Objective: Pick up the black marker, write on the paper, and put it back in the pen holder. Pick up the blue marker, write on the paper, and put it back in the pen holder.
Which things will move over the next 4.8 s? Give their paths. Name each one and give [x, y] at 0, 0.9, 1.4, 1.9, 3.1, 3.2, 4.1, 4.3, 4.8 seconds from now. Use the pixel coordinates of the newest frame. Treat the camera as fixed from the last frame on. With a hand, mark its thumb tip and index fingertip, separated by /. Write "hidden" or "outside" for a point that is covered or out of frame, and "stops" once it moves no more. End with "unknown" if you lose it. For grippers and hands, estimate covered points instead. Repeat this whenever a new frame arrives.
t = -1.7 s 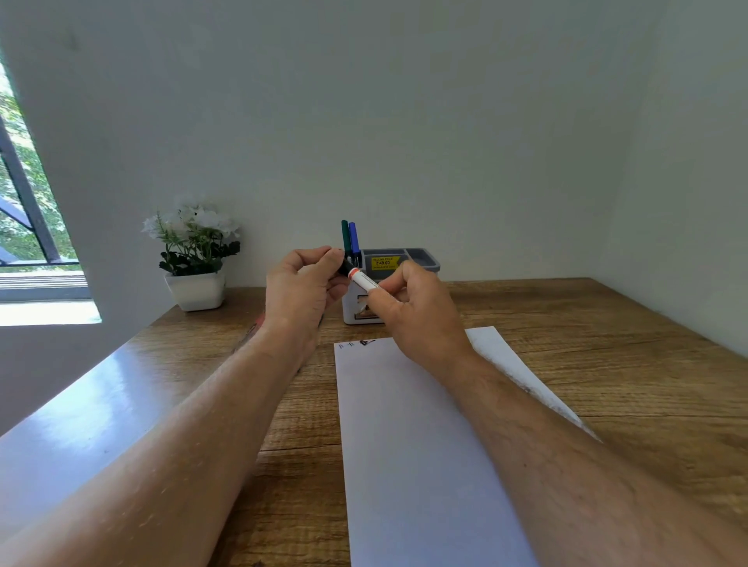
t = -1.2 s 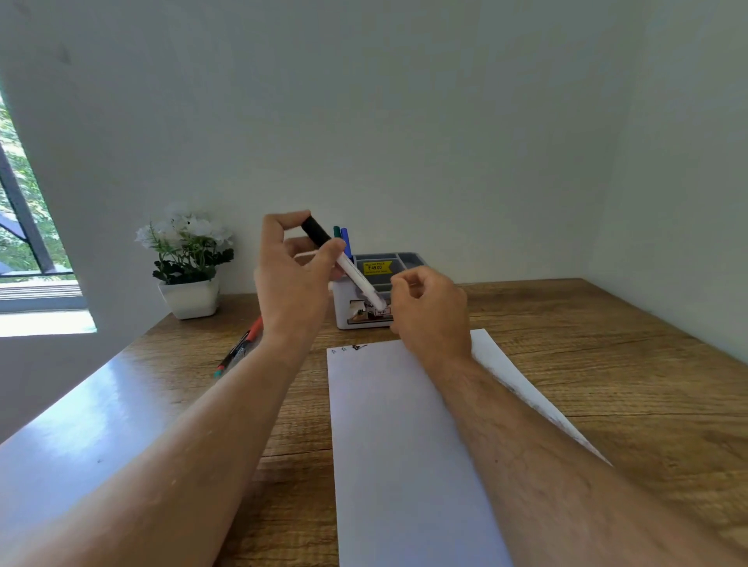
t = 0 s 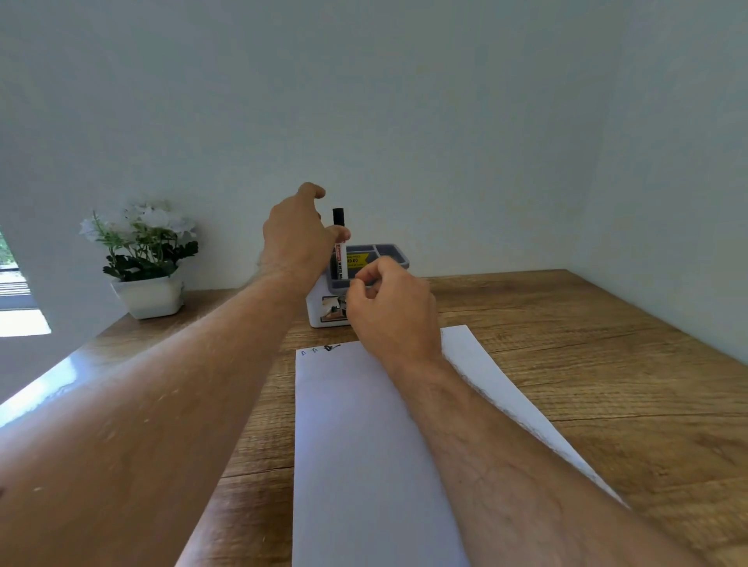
thick blue marker: hidden [239, 360] [258, 364] [257, 341] [334, 278] [333, 273] [367, 261] [359, 255] [386, 257]
left hand: [348, 225]/[320, 191] [269, 333]/[229, 323] [287, 331]/[246, 325] [280, 290]/[252, 304] [305, 231]/[332, 238] [306, 233]/[326, 235] [294, 233]/[294, 225] [308, 239]/[305, 230] [306, 278]/[325, 278]
right hand: [357, 279]/[356, 280] [351, 289]/[351, 289] [350, 290]/[349, 287] [350, 288]/[349, 286] [325, 286]/[319, 285] [324, 274]/[320, 283] [350, 246]/[342, 270] [353, 249]/[341, 253] [382, 262]/[374, 248]

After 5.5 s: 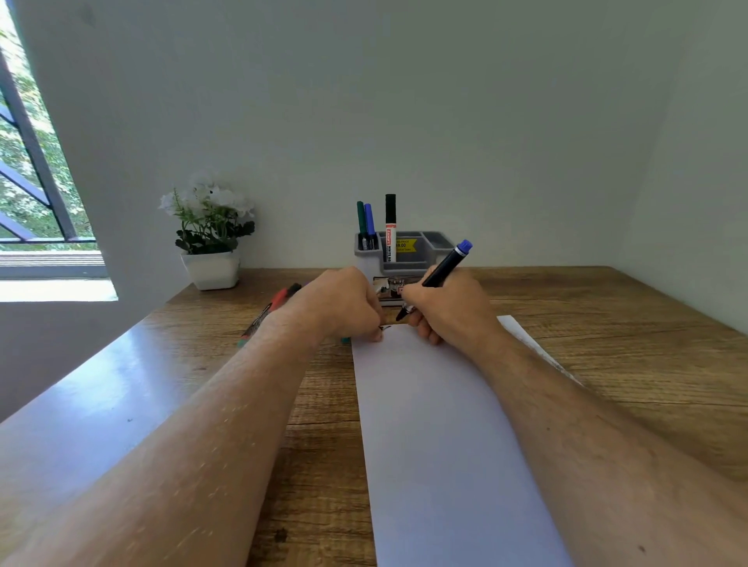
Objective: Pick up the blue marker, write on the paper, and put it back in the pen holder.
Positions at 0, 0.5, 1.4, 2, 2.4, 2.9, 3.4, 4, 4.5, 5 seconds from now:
thick blue marker: [435, 279] [428, 286] [427, 287] [452, 262] [442, 254] [428, 254] [407, 257] [394, 263] [404, 260] [406, 227]
left hand: [381, 331]/[386, 323] [384, 331]/[389, 322] [384, 331]/[389, 323] [356, 266]/[394, 258] [344, 247]/[366, 239] [354, 251]/[378, 241] [353, 247]/[361, 237] [344, 224]/[344, 232] [358, 228]/[355, 231] [389, 207]/[362, 180]
right hand: [404, 292]/[409, 302] [400, 293]/[407, 308] [401, 296]/[407, 311] [418, 265]/[425, 270] [435, 245]/[419, 246] [424, 245]/[408, 249] [404, 255]/[403, 250] [389, 271]/[395, 267] [393, 268]/[401, 267] [424, 260]/[418, 251]

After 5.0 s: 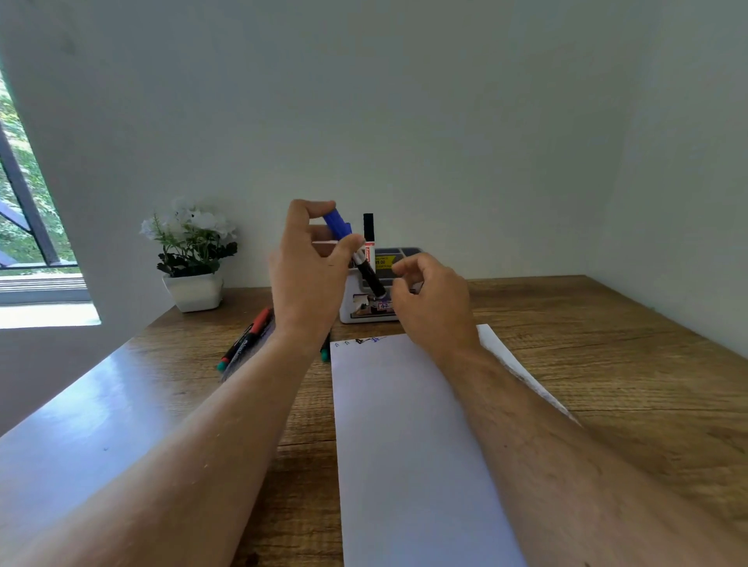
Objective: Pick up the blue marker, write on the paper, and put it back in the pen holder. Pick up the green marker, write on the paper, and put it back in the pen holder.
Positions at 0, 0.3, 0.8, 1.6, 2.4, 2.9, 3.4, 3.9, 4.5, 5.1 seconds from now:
thick blue marker: [359, 257] [383, 230] [399, 243] [392, 245] stops
slim green marker: [326, 347] [326, 347] [326, 347] [326, 347] [323, 351] [322, 289] [374, 249] [382, 252] [380, 273] [405, 274]
left hand: [362, 229]/[335, 204] [385, 205]/[367, 178] [398, 234]/[395, 210] [357, 247]/[351, 250] [346, 322]/[313, 316] [335, 271]/[322, 291] [382, 240]/[384, 241] [372, 253]/[384, 248] [351, 232]/[355, 245] [330, 230]/[334, 234]
right hand: [399, 277]/[394, 268] [410, 275]/[407, 260] [412, 277]/[406, 257] [402, 282]/[398, 272] [394, 288]/[388, 279] [393, 289]/[386, 281] [403, 236]/[385, 234] [393, 246]/[378, 247] [371, 262]/[369, 259] [391, 266]/[388, 265]

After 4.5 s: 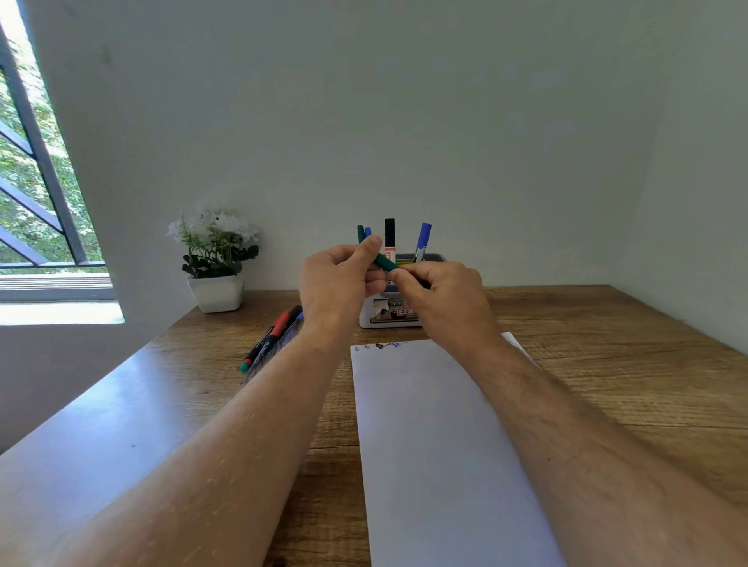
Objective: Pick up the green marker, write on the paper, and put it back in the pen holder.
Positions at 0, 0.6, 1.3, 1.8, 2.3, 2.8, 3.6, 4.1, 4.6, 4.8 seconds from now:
slim green marker: [413, 277] [434, 280] [424, 263] [436, 263] [442, 296] [439, 302] [439, 302] [443, 298] [461, 279] [457, 278]
left hand: [376, 236]/[379, 250] [354, 234]/[357, 238] [351, 261]/[374, 242] [386, 291]/[380, 307] [395, 351]/[393, 338] [395, 350]/[393, 337] [396, 350]/[393, 336] [396, 351]/[393, 339] [387, 284]/[393, 291] [357, 288]/[387, 279]
right hand: [394, 267]/[392, 264] [414, 271]/[410, 270] [420, 257]/[424, 231] [424, 277]/[422, 275] [413, 312]/[415, 324] [409, 316]/[415, 330] [410, 317]/[417, 330] [412, 315]/[420, 327] [420, 283]/[432, 286] [416, 279]/[422, 279]

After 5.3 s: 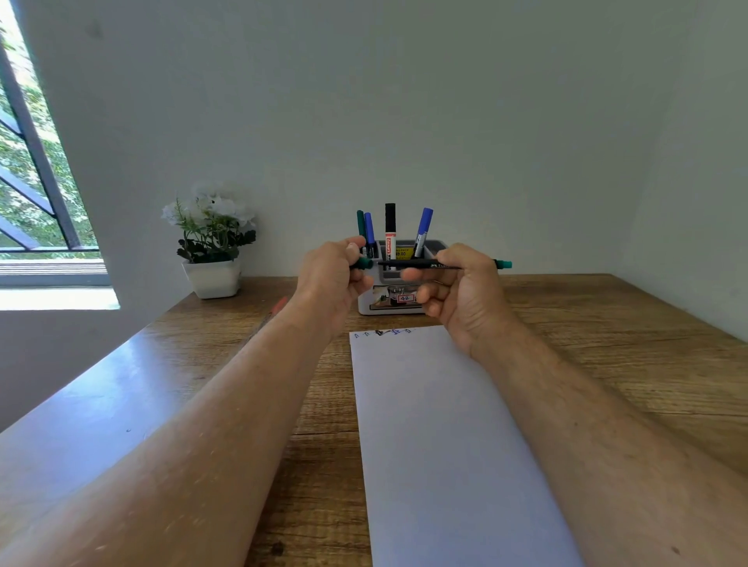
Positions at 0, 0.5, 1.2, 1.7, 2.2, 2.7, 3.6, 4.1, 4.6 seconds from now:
slim green marker: [443, 264] [409, 259] [382, 283] [380, 288] [382, 278] [422, 221] [434, 235] stops
left hand: [350, 258]/[366, 244] [353, 245]/[350, 244] [345, 243]/[335, 244] [344, 249]/[340, 245] [364, 250]/[352, 232] [426, 197]/[417, 162] [447, 207]/[431, 188] [427, 188]/[416, 189] [341, 289]/[318, 278]
right hand: [435, 257]/[411, 253] [416, 256]/[411, 251] [382, 295]/[392, 293] [383, 295]/[394, 301] [388, 288]/[395, 298] [426, 296]/[420, 286] [418, 311]/[411, 306] [412, 311]/[407, 303] [410, 310]/[398, 306]

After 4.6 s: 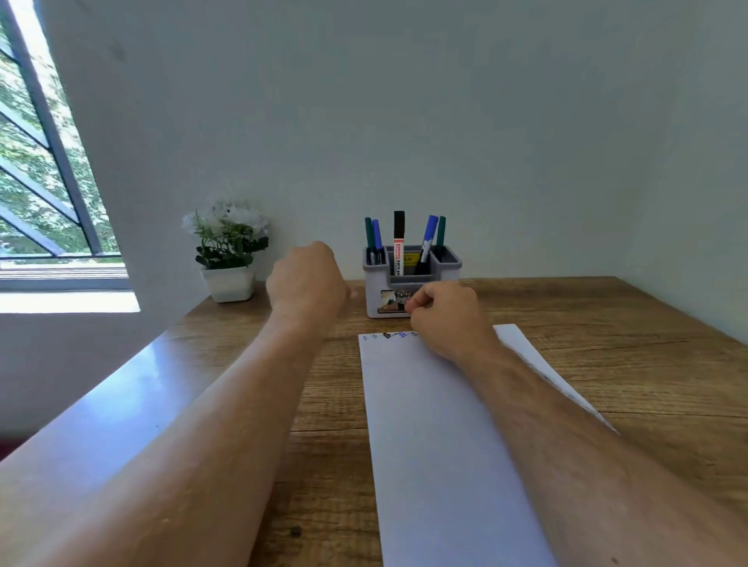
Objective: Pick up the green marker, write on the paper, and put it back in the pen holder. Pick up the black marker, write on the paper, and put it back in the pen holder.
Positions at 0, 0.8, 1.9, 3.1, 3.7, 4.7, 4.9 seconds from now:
slim black marker with teal end: hidden [334, 304] [410, 280] [432, 281] [435, 260] [464, 293] [460, 293]
left hand: [350, 294]/[328, 284] [332, 311]/[312, 305] [417, 260]/[410, 272] [364, 239]/[366, 250] [359, 267]/[388, 246] [414, 341]/[408, 329] [413, 341]/[410, 329]
right hand: [416, 313]/[404, 310] [412, 312]/[402, 311] [408, 245]/[395, 254] [407, 269]/[414, 297] [430, 259]/[436, 232] [426, 313]/[431, 318] [421, 313]/[432, 323]

